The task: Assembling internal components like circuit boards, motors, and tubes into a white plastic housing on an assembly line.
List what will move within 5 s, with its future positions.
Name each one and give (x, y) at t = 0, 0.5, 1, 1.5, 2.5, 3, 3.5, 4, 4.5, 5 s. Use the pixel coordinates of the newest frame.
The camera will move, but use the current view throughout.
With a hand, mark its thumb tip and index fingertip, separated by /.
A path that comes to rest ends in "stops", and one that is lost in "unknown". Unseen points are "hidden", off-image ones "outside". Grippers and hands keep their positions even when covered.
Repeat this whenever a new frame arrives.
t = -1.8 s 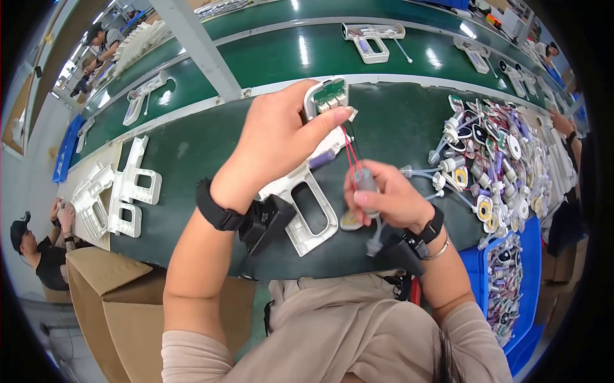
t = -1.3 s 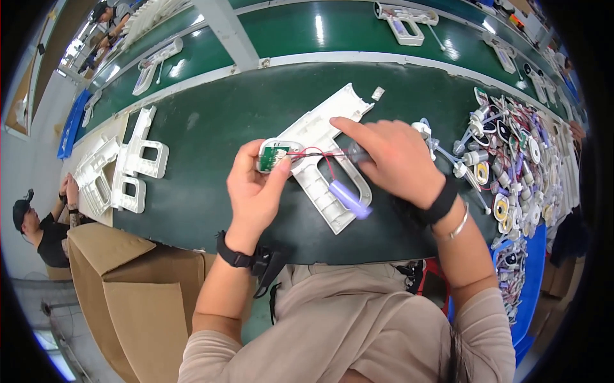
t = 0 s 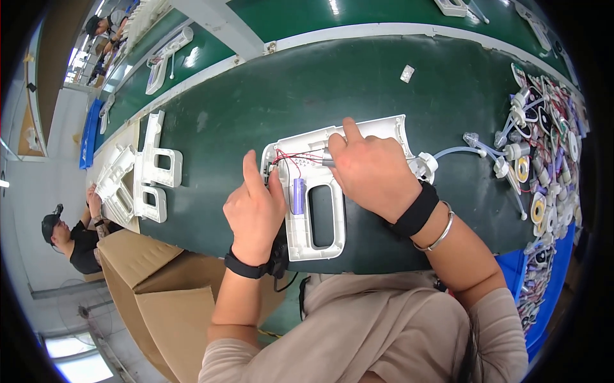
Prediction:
wired motor, board, battery and tube assembly: (321, 161) (316, 162) (311, 161) (309, 161) (318, 143) (323, 147) (320, 165) (318, 173) (324, 173) (369, 157)
left hand: (269, 174)/(255, 158) (264, 172)/(253, 155) (262, 172)/(251, 155) (259, 178)/(251, 154) (315, 171)/(300, 147) (296, 173)/(287, 156) (316, 198)/(310, 185) (310, 209)/(305, 192) (315, 207)/(316, 179) (364, 210)/(382, 184)
right hand: (350, 161)/(352, 153) (343, 163)/(348, 155) (340, 163)/(346, 154) (340, 160)/(344, 153) (336, 156)/(336, 132) (305, 159)/(305, 157) (320, 162)/(314, 161) (321, 166)/(325, 165) (325, 167)/(330, 165) (445, 189)/(448, 182)

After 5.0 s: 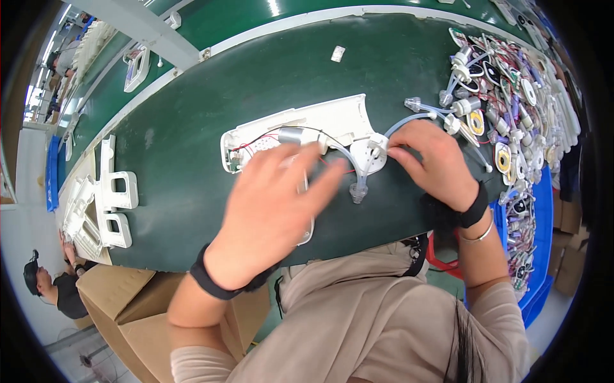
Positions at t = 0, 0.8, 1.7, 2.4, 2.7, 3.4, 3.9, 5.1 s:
white plastic gun housing half: (297, 139) (297, 139) (297, 139) (308, 166) (309, 170) stops
wired motor, board, battery and tube assembly: (305, 139) (267, 151) (305, 137) (332, 144) (339, 147) (329, 137) (331, 133) (316, 140)
left hand: (308, 189)/(320, 159) (203, 163)/(226, 159) (291, 150)/(277, 98) (301, 187)/(278, 129) (303, 192)/(282, 135) (304, 186)/(283, 130) (305, 184)/(282, 130) (288, 173)/(275, 156)
right hand: (391, 154)/(393, 146) (377, 132)/(381, 123) (358, 108)/(366, 86) (374, 114)/(392, 112) (375, 122)/(394, 121) (375, 142)/(358, 133) (381, 157)/(361, 140) (325, 149)/(321, 129)

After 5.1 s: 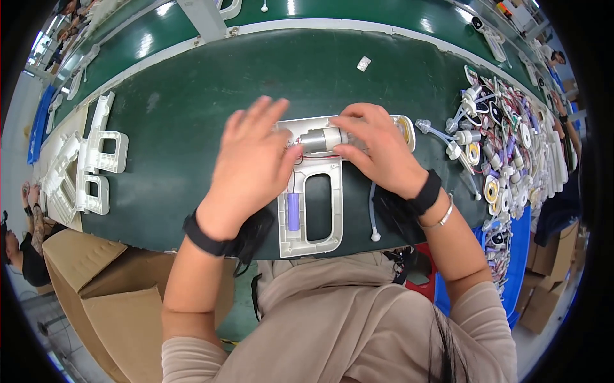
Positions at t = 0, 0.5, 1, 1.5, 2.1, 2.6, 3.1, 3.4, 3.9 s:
white plastic gun housing half: (317, 168) (308, 128) outside outside stops
wired motor, board, battery and tube assembly: (321, 141) (310, 117) outside outside stops
white plastic gun housing half: (104, 140) (104, 140) (104, 140) (104, 140) (114, 125) (294, 119) (300, 127) (299, 126) (297, 134)
wired motor, board, battery and tube assembly: hidden hidden hidden hidden hidden hidden hidden (528, 121) (572, 112)
left hand: (299, 164)/(289, 145) (310, 216)/(285, 160) (358, 11)/outside (304, 44)/(294, 11) (152, 142)/(145, 131) (267, 218)/(278, 201) (273, 209)/(275, 179) (250, 203)/(251, 176) (314, 121)/(341, 72)
right hand: (341, 148)/(342, 128) (367, 150)/(365, 137) (367, 150)/(368, 137) (378, 141)/(379, 132) (373, 131)/(373, 129) (417, 157)/(419, 153) (490, 105)/(496, 115) (539, 117)/(534, 119) unknown

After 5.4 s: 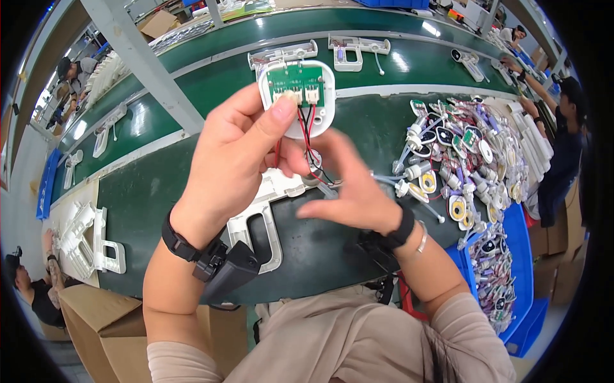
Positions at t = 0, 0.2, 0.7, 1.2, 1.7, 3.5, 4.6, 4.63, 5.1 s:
wired motor, board, battery and tube assembly: (312, 153) (318, 160) (301, 183) (263, 189) (252, 194) (260, 194) (272, 188) (271, 187) (277, 182)
left hand: (279, 95)/(299, 96) (262, 111)/(270, 101) (188, 222)/(175, 179) (221, 216)/(209, 199) (215, 211)/(203, 188) (225, 215)/(212, 189) (259, 241)/(243, 234) (259, 245)/(243, 238) (256, 238)/(250, 225)
right hand: (302, 185)/(309, 152) (303, 200)/(300, 184) (289, 203)/(303, 126) (281, 196)/(280, 179) (263, 205)/(268, 189) (261, 202)/(264, 185) (249, 230)/(251, 223) (249, 231)/(251, 224) (250, 216)/(249, 215)

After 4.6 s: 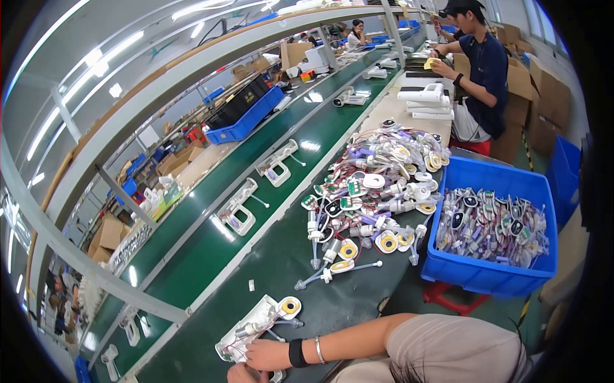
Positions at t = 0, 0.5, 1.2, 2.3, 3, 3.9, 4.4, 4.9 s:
wired motor, board, battery and tube assembly: (249, 330) (250, 325) (247, 326) (249, 340) (255, 339) (282, 332) (247, 335) (243, 348)
left hand: (266, 370)/(252, 371) (260, 366)/(250, 360) (236, 362)/(234, 360) (263, 371)/(255, 365) (265, 367)/(254, 355) (283, 328)/(282, 311) (226, 322)/(227, 318) (227, 336)/(234, 332)
right hand: (256, 365)/(256, 360) (247, 355)/(248, 354) (242, 354)/(232, 351) (249, 348)/(250, 349) (256, 346)/(258, 345) (309, 353)/(300, 353) (306, 349)/(298, 338) (269, 307)/(273, 296)

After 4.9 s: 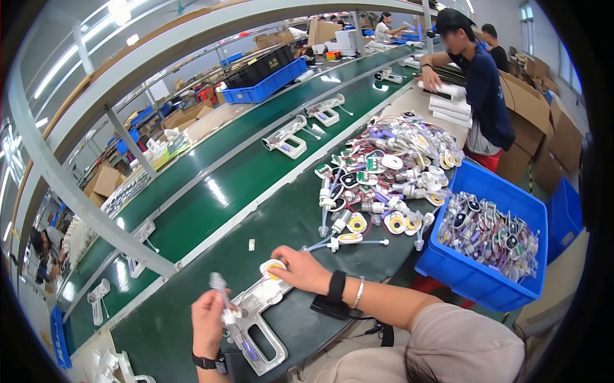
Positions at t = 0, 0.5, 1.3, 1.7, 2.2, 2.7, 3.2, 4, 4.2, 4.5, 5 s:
wired motor, board, battery and tube assembly: (235, 311) (264, 294) (259, 293) (265, 292) (261, 297) (271, 286) (279, 287) (251, 302) (255, 303) stops
left hand: (220, 295)/(228, 293) (259, 293)/(259, 285) (258, 322)/(232, 299) (260, 323)/(235, 302) (263, 323)/(236, 304) (261, 297)/(254, 288) (274, 292)/(272, 293) (251, 320)/(238, 305) (254, 318)/(243, 310) (258, 328)/(252, 322) (280, 355)/(243, 331)
right hand: (270, 270)/(275, 259) (261, 282)/(256, 262) (278, 257)/(292, 255) (288, 265)/(301, 257) (282, 272)/(282, 252) (288, 273)/(282, 268) (294, 283)/(283, 281) (271, 289)/(253, 292) (266, 297)/(249, 295) (265, 303)/(258, 294) (280, 314)/(264, 301)

